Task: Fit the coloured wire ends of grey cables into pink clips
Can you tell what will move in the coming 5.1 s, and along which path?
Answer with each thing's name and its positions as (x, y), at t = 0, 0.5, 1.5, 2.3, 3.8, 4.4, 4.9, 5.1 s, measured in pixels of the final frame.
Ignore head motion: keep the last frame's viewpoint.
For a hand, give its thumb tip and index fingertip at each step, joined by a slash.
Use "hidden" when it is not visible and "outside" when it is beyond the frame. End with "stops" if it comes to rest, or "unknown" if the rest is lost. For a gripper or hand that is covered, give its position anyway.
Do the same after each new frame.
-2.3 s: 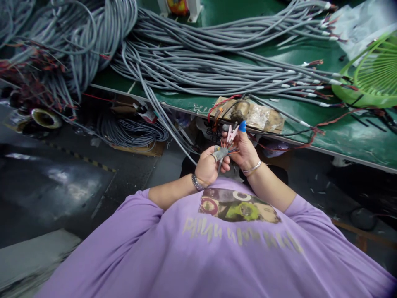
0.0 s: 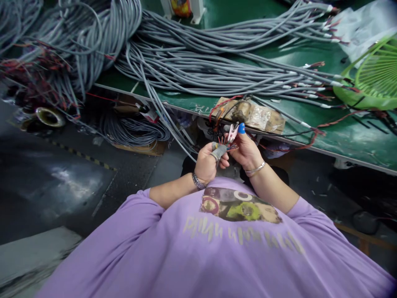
left hand: (228, 145)/(223, 151) (227, 148)/(221, 154) (233, 153)/(228, 159) (229, 155)/(226, 160) (224, 149)/(222, 154) (225, 151)/(224, 156) stops
right hand: (241, 118)/(230, 131) (244, 123)/(227, 140) (228, 154)/(229, 152) (224, 151)/(227, 153) (223, 150)/(227, 151) (222, 148)/(227, 149) (225, 147)/(226, 143) (223, 149)/(226, 142)

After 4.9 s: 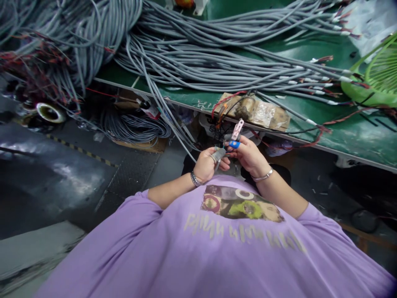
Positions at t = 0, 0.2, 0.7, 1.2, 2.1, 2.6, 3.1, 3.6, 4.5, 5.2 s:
left hand: (227, 148)/(225, 154) (229, 150)/(226, 156) (231, 154)/(227, 160) (227, 151)/(224, 158) (226, 149)/(222, 154) (235, 143)/(230, 151) (233, 146)/(231, 152) (234, 148)/(229, 155) (234, 143)/(230, 149) (231, 141)/(228, 146)
right hand: (228, 144)/(228, 141) (226, 146)/(228, 140) (225, 148)/(232, 143) (234, 140)/(234, 142) (236, 139)/(235, 144) (244, 122)/(238, 133) (249, 113)/(235, 129) (255, 116)/(231, 133) (248, 113)/(233, 128) unknown

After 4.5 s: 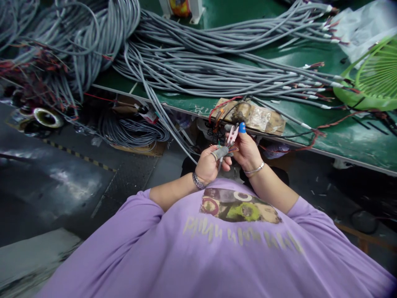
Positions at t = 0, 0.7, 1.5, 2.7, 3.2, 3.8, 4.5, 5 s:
left hand: (230, 147)/(227, 154) (228, 146)/(225, 150) (230, 148)/(228, 152) (235, 159)/(231, 165) (229, 157)/(228, 162) (229, 156)/(228, 161) (224, 153)/(224, 158) (223, 150)/(223, 155)

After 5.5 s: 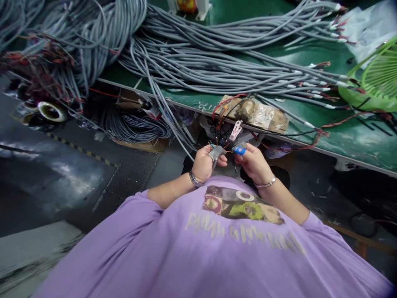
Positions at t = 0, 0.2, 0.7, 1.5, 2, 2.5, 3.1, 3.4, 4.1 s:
left hand: (224, 145)/(222, 151) (229, 148)/(226, 155) (234, 145)/(228, 151) (235, 151)/(229, 158) (233, 141)/(230, 150) (233, 146)/(230, 153) (233, 141)/(228, 147) (233, 140)/(228, 147) (231, 147)/(227, 152)
right hand: (235, 148)/(238, 152) (247, 129)/(241, 141) (248, 117)/(233, 134) (257, 118)/(232, 134) (247, 116)/(232, 131) (254, 118)/(234, 133) (248, 118)/(233, 131) (246, 116)/(229, 132) (252, 117)/(233, 132)

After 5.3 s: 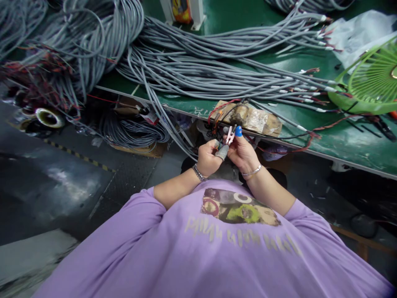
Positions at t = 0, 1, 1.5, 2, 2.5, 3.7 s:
small bunch of grey cables: (169, 127) (167, 125) (169, 125) (168, 126) (166, 127) (157, 112)
left hand: (230, 148)/(222, 155) (223, 146)/(216, 145) (228, 147)/(222, 147) (226, 149)/(217, 151) (221, 144)/(215, 148) (211, 126)/(214, 117)
right hand: (237, 121)/(229, 131) (235, 128)/(230, 138) (240, 121)/(230, 134) (245, 124)/(232, 138) (240, 132)/(235, 142) (269, 135)/(265, 140)

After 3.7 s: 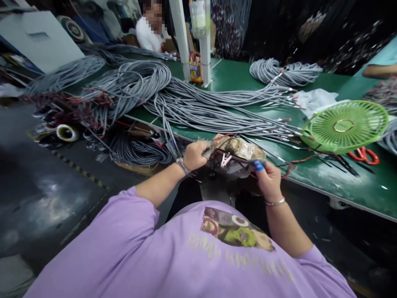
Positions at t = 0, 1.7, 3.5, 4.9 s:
small bunch of grey cables: (170, 138) (190, 114) hidden hidden
thick bunch of grey cables: hidden hidden (180, 160) (171, 169)
left hand: (210, 152)/(213, 145) (203, 120)/(197, 116) (209, 173)/(210, 168) (200, 182)/(198, 194)
right hand: (255, 162)/(253, 167) (254, 157)/(251, 156) (233, 172)/(221, 169) (214, 159)/(210, 164)

